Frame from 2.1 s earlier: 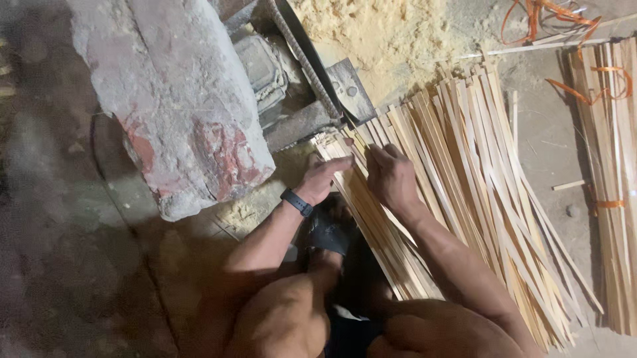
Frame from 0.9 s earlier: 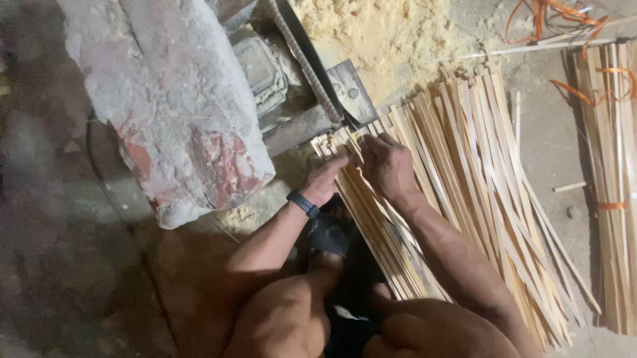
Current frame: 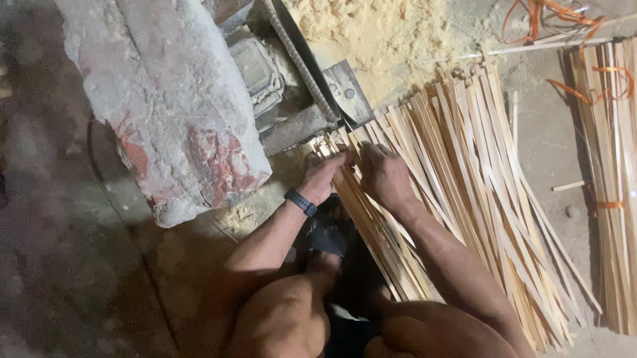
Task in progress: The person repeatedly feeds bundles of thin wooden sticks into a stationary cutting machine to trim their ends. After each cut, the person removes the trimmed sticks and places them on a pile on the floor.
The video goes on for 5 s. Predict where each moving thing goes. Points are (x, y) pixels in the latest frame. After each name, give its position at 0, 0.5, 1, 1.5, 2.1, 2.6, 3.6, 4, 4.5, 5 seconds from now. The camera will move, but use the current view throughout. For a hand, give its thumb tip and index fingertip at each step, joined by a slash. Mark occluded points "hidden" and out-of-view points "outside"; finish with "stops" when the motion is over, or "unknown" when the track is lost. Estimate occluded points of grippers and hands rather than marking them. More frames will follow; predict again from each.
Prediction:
left hand: (345, 158)/(349, 159) (349, 159)/(356, 157) (348, 161)/(354, 158) (345, 159)/(350, 154) (355, 160)/(355, 148) (355, 159)/(357, 157) (356, 163)/(358, 147) (355, 163)/(350, 160) (357, 165)/(354, 160) (353, 166)/(358, 161)
right hand: (365, 160)/(364, 157) (376, 167)/(372, 158) (384, 180)/(387, 163) (365, 148)/(361, 140) (382, 168)/(378, 167) (391, 181)/(390, 175) (380, 169)/(379, 165) (371, 158)/(370, 157) (374, 200)/(378, 184) (382, 171)/(380, 169)

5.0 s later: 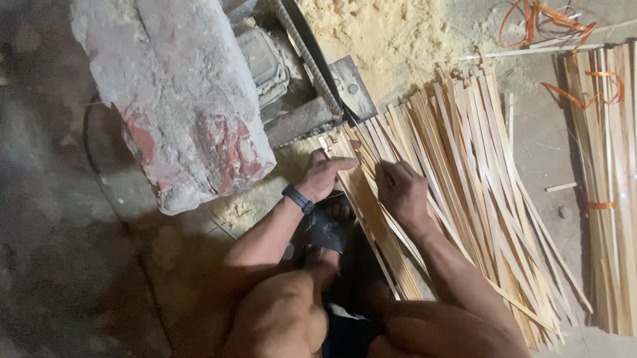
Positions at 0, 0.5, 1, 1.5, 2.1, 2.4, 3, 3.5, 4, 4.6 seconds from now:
left hand: (353, 164)/(357, 159) (350, 160)/(347, 154) (349, 153)/(353, 160) (347, 155)/(355, 155) (348, 165)/(332, 157) (355, 162)/(361, 159) (351, 161)/(358, 162) (359, 159)/(345, 156) (349, 160)/(347, 156) (354, 165)/(359, 152)
right hand: (382, 168)/(379, 167) (386, 167)/(386, 157) (382, 175)/(377, 170) (367, 143)/(363, 144) (365, 147)/(366, 151) (385, 169)/(386, 159) (380, 162)/(378, 157) (391, 175)/(393, 165) (366, 140)/(365, 143) (382, 162)/(379, 157)

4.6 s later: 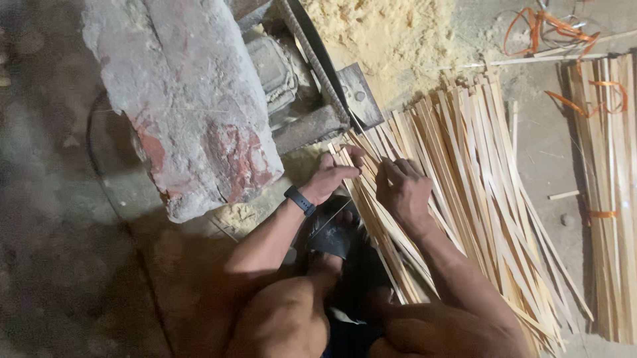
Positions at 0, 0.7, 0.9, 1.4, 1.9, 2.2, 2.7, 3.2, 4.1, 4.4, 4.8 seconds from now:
left hand: (357, 171)/(362, 157) (350, 162)/(330, 158) (351, 165)/(355, 156) (358, 167)/(362, 155) (353, 167)/(342, 159) (359, 164)/(353, 156) (352, 160)/(348, 160) (349, 165)/(351, 152) (351, 163)/(348, 159) (362, 161)/(362, 155) (365, 165)/(365, 158)
right hand: (385, 168)/(383, 163) (383, 166)/(380, 165) (363, 154)/(365, 156) (383, 177)/(379, 175) (386, 171)/(386, 162) (383, 176)/(381, 171) (389, 174)/(389, 163) (375, 156)/(370, 148) (371, 158)/(369, 157) (393, 198)/(394, 192) (397, 208)/(398, 194)

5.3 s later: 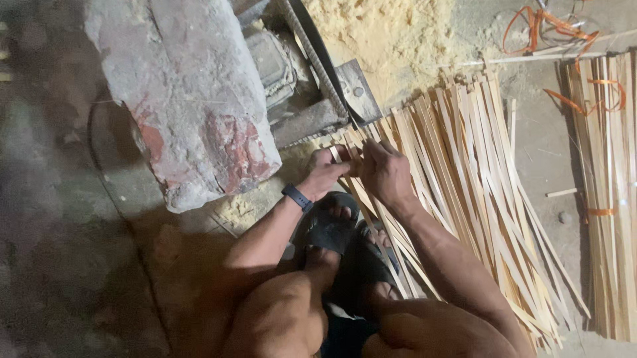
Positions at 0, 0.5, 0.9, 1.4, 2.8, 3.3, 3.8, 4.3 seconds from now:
loose bunch of thin wooden sticks: (370, 223) (375, 221) (371, 221) (378, 220) (409, 208) hidden hidden hidden
left hand: (352, 164)/(356, 156) (356, 162)/(358, 154) (350, 160)/(353, 155) (356, 164)/(360, 154) (363, 151)/(367, 146) (362, 161)/(366, 158) (362, 174)/(365, 172) (389, 206)/(390, 203)
right hand: (368, 152)/(368, 157) (384, 178)/(379, 176) (367, 153)/(363, 151) (380, 157)/(376, 159) (386, 181)/(385, 174) (380, 176)/(379, 161) (416, 266)/(448, 225) (462, 253)/(494, 240)

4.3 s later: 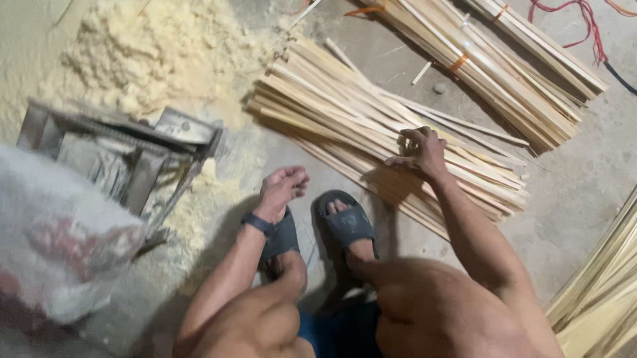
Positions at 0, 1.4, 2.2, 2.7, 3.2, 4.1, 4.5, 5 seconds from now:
bundle of wooden sticks with orange tie: (450, 56) (430, 57) (414, 41) (404, 139) (274, 122) (265, 123) (269, 129) (294, 165)
orange plastic tie: (459, 64) (422, 46) outside (412, 154) (319, 150) (293, 143) (337, 139) hidden
left hand: (300, 175)/(303, 172) (302, 160)/(304, 154) (317, 158)/(318, 153) (326, 151)/(326, 143) (251, 84)/(261, 92) (236, 83)/(240, 87) (236, 100)/(242, 103) (277, 144)/(283, 143)
right hand: (389, 165)/(404, 137) (416, 80)/(418, 54) (393, 38)/(385, 30) (417, 182)/(415, 177) (332, 171)/(331, 133) (312, 134)/(307, 127) (341, 76)/(339, 80) (319, 150)/(290, 116)

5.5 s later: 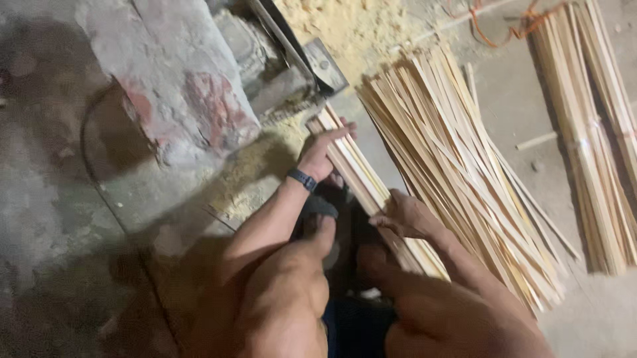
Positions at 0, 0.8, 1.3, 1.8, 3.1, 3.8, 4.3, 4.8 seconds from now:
bundle of wooden sticks with orange tie: (376, 199) (359, 193) (361, 197) (361, 197) (361, 201) (360, 195) stops
left hand: (343, 129)/(345, 120) (328, 142)/(337, 141) (332, 143)/(338, 143) (334, 146)/(339, 147) (328, 145)/(334, 146) (330, 148)/(335, 148) (337, 144)/(339, 144) (332, 139)/(340, 140)
right hand: (369, 221)/(384, 198) (358, 143)/(355, 136) (356, 135)/(356, 129) (352, 136)/(351, 131) (345, 132)/(343, 121) (356, 137)/(350, 137) (364, 153)/(365, 140) (369, 154)/(368, 151)

